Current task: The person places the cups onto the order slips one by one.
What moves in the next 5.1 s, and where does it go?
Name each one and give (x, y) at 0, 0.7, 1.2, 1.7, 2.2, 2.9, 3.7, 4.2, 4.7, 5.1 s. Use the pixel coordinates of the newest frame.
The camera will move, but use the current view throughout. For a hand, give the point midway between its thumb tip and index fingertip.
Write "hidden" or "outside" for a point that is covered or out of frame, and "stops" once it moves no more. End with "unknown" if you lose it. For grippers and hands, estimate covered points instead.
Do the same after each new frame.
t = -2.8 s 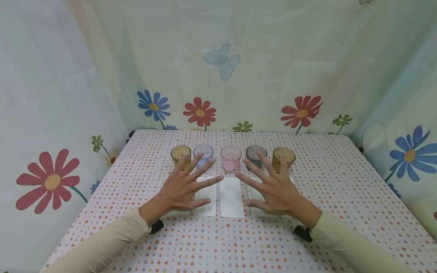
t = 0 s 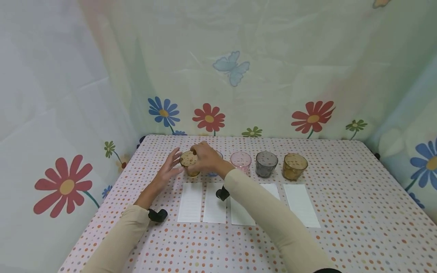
amber glass cup: (190, 164) (190, 173) (189, 182) (188, 191) (188, 193) stops
left hand: (190, 157) (189, 162) (191, 171) (191, 180) (190, 179) (197, 177) (208, 184) (208, 188) stops
right hand: (198, 161) (197, 170) (198, 179) (196, 188) (196, 189) (208, 169) (217, 153) (217, 156) (219, 159) (220, 158)

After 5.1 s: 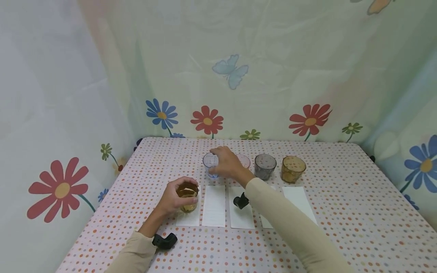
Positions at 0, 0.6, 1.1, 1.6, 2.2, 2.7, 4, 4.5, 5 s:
blue glass cup: (212, 165) (215, 169) (216, 179) (218, 192) (212, 197) stops
right hand: (219, 161) (221, 165) (222, 176) (224, 188) (218, 194) (223, 181) (250, 163) stops

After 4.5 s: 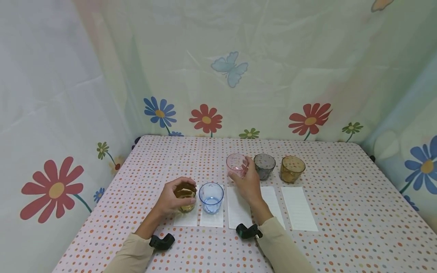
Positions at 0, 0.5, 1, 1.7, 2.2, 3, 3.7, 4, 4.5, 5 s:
pink glass cup: (236, 165) (238, 168) (242, 182) (238, 196) stops
gray glass cup: (264, 166) (264, 166) (264, 166) (264, 166) (264, 166) (264, 166) (263, 166) (263, 166) (265, 167) (270, 182)
right hand: (248, 163) (250, 166) (252, 181) (250, 194) (252, 192) (275, 164) (276, 161) (276, 163) (276, 163) (281, 180)

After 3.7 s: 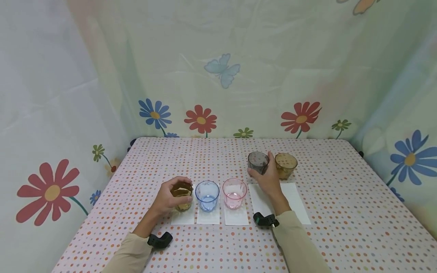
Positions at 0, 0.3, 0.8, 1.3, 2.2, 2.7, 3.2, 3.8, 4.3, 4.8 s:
gray glass cup: (257, 164) (258, 164) (259, 164) (264, 179) (265, 191) stops
amber glass cup: (286, 165) (286, 165) (286, 165) (286, 165) (286, 165) (286, 165) (286, 165) (284, 165) (291, 170) (295, 184)
right hand: (270, 159) (269, 160) (269, 161) (275, 177) (274, 190) (291, 168) (304, 159) (296, 160) (300, 164) (303, 180)

